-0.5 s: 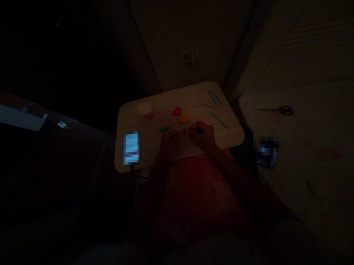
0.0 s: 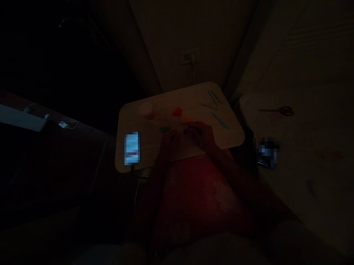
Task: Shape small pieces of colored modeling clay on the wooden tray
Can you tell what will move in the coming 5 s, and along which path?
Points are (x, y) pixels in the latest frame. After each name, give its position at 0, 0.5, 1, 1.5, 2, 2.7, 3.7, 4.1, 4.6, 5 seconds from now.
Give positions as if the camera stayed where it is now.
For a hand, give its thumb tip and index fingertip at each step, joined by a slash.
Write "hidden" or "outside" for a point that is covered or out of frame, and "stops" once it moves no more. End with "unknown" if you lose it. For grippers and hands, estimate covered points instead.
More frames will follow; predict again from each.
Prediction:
left hand: (180, 132)/(177, 141) (180, 132)/(177, 141) (180, 132)/(177, 141) (180, 132)/(177, 141) (180, 132)/(177, 141) (180, 132)/(178, 141) (180, 132)/(177, 141) (180, 132)/(177, 141) (181, 132)/(182, 135) (183, 136)/(183, 134)
right hand: (189, 129)/(185, 126) (190, 127)/(186, 132) (187, 130)/(185, 129) (194, 125)/(196, 136) (190, 127)/(184, 126) (188, 128)/(187, 133) (187, 129)/(188, 133) (189, 126)/(186, 129) (191, 127)/(186, 125) (192, 125)/(189, 126)

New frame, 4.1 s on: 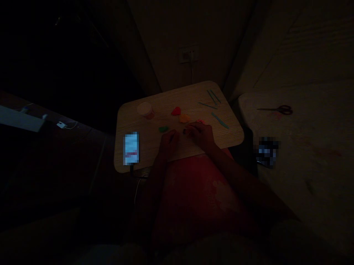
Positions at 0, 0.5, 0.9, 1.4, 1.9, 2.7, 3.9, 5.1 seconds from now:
left hand: (180, 132)/(177, 141) (180, 132)/(181, 135) (182, 135)/(182, 133) (182, 134)/(182, 135) stops
right hand: (189, 126)/(185, 129) (190, 127)/(185, 124) (191, 124)/(188, 125) (189, 127)/(187, 125) (188, 127)/(187, 127) (193, 124)/(188, 121) (189, 127)/(187, 125) (191, 125)/(191, 133)

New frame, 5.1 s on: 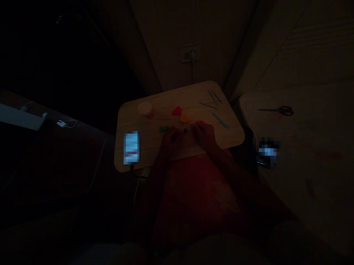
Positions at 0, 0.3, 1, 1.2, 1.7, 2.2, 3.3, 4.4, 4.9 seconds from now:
left hand: (182, 135)/(183, 136) (182, 134)/(185, 135) (190, 135)/(186, 130) (185, 132)/(185, 131) (179, 128)/(181, 127) (183, 131)/(183, 128) (185, 133)/(184, 130) (179, 130)/(175, 128) (181, 131)/(183, 135)
right hand: (192, 124)/(192, 133) (194, 124)/(188, 123) (195, 123)/(194, 123) (195, 123)/(193, 122) (188, 129)/(187, 128) (186, 130)/(187, 128) (187, 130)/(184, 130) (190, 130)/(185, 129) (187, 133)/(183, 127)

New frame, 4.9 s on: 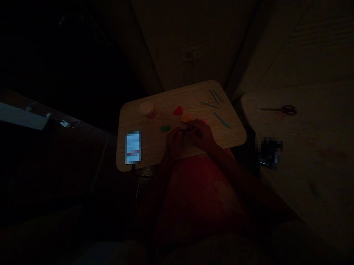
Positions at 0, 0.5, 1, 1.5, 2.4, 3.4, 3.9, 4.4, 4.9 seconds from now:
right hand: (188, 132)/(184, 126) (183, 137)/(185, 136) (183, 136)/(186, 137) (195, 124)/(190, 125) (189, 128)/(191, 132) (197, 121)/(194, 130) (191, 127)/(188, 127) (191, 126)/(192, 134) (194, 124)/(188, 121)

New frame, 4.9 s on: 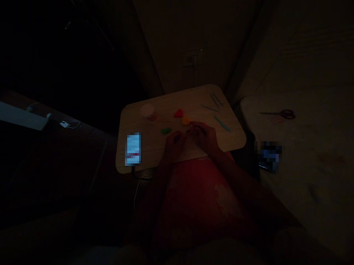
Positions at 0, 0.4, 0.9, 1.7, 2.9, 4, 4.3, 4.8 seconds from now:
right hand: (195, 127)/(189, 124) (189, 131)/(192, 133) (194, 127)/(189, 129) (194, 128)/(190, 124) (199, 124)/(201, 134) (192, 129)/(195, 135) (195, 127)/(192, 131) (197, 126)/(191, 121)

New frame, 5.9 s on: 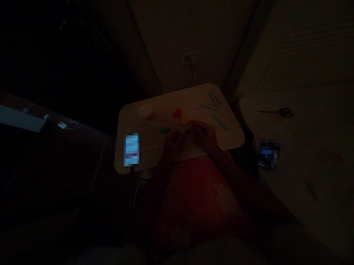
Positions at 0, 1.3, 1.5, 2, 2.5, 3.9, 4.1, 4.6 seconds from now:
right hand: (194, 126)/(189, 122) (194, 125)/(190, 133) (191, 128)/(188, 127) (192, 128)/(189, 127) (191, 128)/(190, 130) (194, 125)/(189, 124) (189, 129)/(190, 130) (199, 121)/(200, 130)

